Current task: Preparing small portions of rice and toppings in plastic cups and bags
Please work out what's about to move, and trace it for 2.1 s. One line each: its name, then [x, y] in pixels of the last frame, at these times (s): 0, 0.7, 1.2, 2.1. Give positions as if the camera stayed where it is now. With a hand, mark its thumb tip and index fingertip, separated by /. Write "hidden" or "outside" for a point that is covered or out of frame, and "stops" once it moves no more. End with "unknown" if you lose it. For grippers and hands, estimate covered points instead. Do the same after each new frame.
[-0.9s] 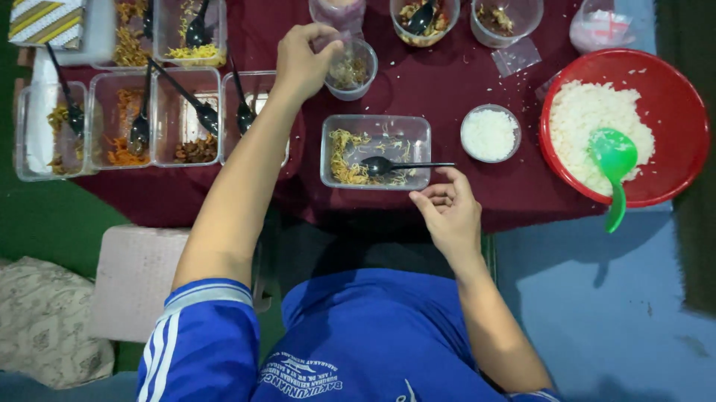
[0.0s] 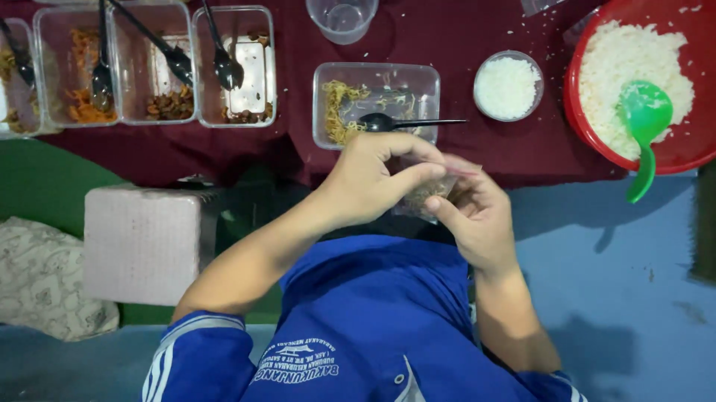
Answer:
small zip bag of fried topping: [425, 192] [454, 168] [447, 165] [445, 166]
clear rectangular noodle container with black spoon: [376, 105] [384, 108] outside outside
left hand: [441, 166]/[444, 159] [333, 76]/[339, 79] [155, 10]/[172, 10] outside
right hand: [425, 197]/[445, 156] [462, 174]/[463, 163] [454, 170]/[456, 159] [452, 175]/[455, 164]

